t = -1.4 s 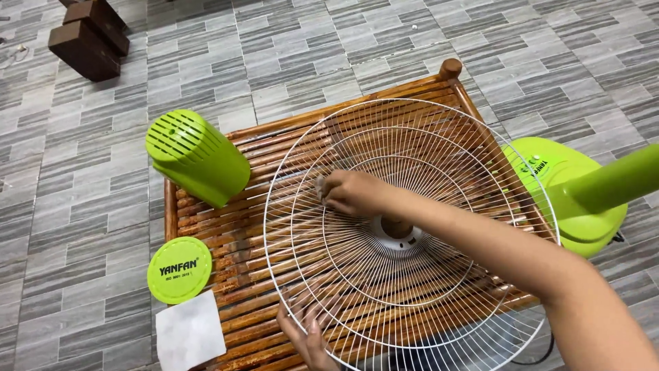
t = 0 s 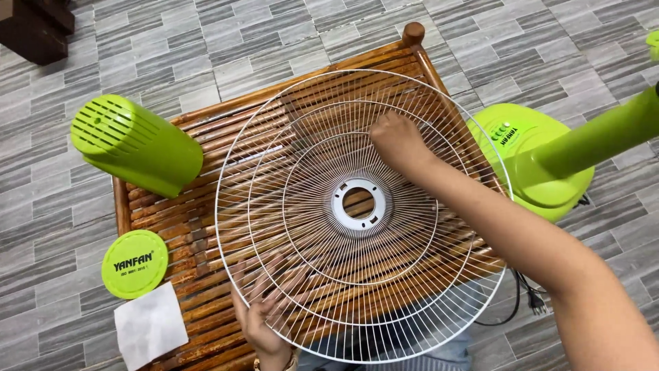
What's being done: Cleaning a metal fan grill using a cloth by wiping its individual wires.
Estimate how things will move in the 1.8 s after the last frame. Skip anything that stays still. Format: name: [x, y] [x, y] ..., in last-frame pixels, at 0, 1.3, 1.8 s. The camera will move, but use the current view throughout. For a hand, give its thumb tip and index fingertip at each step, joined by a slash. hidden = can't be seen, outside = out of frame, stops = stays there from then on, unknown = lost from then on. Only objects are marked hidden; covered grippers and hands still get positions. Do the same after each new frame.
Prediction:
round white wire fan grill: [360, 208] [382, 201] [375, 204]
small crumpled grey-white cloth: hidden [374, 174] [356, 177]
left hand: [263, 305]/[231, 273] [373, 192]/[377, 188] [355, 189]/[362, 185]
right hand: [392, 132]/[387, 138] [473, 268]/[467, 262] [478, 279]/[469, 275]

